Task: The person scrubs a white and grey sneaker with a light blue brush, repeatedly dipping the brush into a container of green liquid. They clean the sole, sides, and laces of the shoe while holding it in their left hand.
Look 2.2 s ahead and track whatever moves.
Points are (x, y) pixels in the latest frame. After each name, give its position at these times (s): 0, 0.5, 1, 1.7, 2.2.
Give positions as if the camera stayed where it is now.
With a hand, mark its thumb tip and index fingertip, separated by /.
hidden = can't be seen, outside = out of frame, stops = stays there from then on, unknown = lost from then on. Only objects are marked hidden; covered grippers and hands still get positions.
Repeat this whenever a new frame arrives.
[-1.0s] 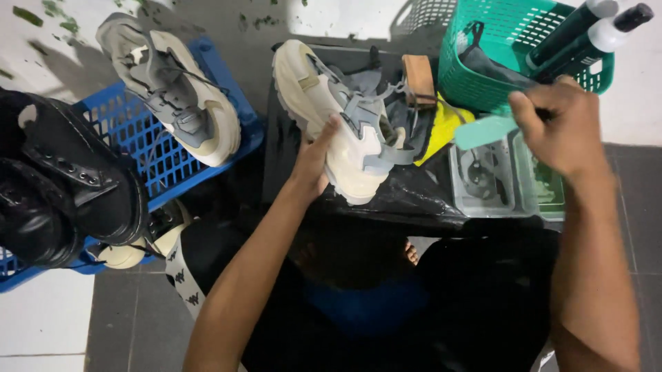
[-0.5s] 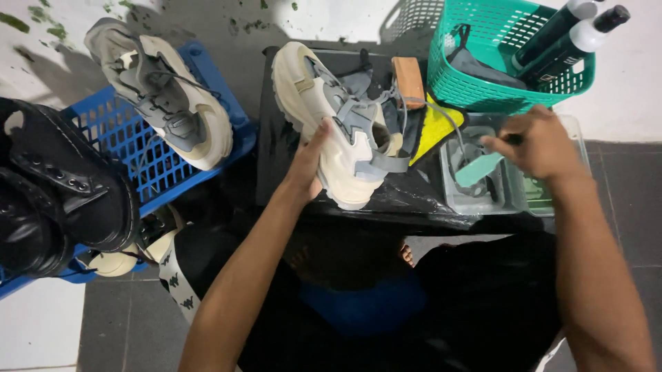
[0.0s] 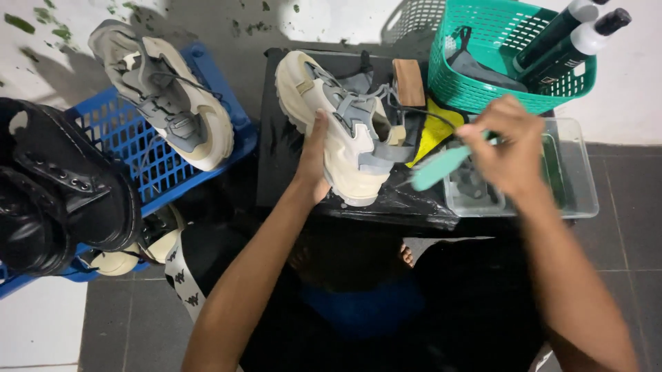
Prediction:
white and grey sneaker: (341, 127) (339, 128) (334, 122) (331, 121) (320, 119)
light blue brush: (450, 161) (411, 150) (398, 156) (419, 135) (411, 139)
left hand: (320, 115)/(336, 112) (323, 102)/(332, 111) (316, 103)/(315, 112) (305, 105)/(335, 100) (288, 108)/(315, 99)
right hand: (454, 129)/(465, 136) (434, 104)/(450, 135) (409, 121)/(432, 143) (431, 84)/(451, 128) (417, 93)/(438, 139)

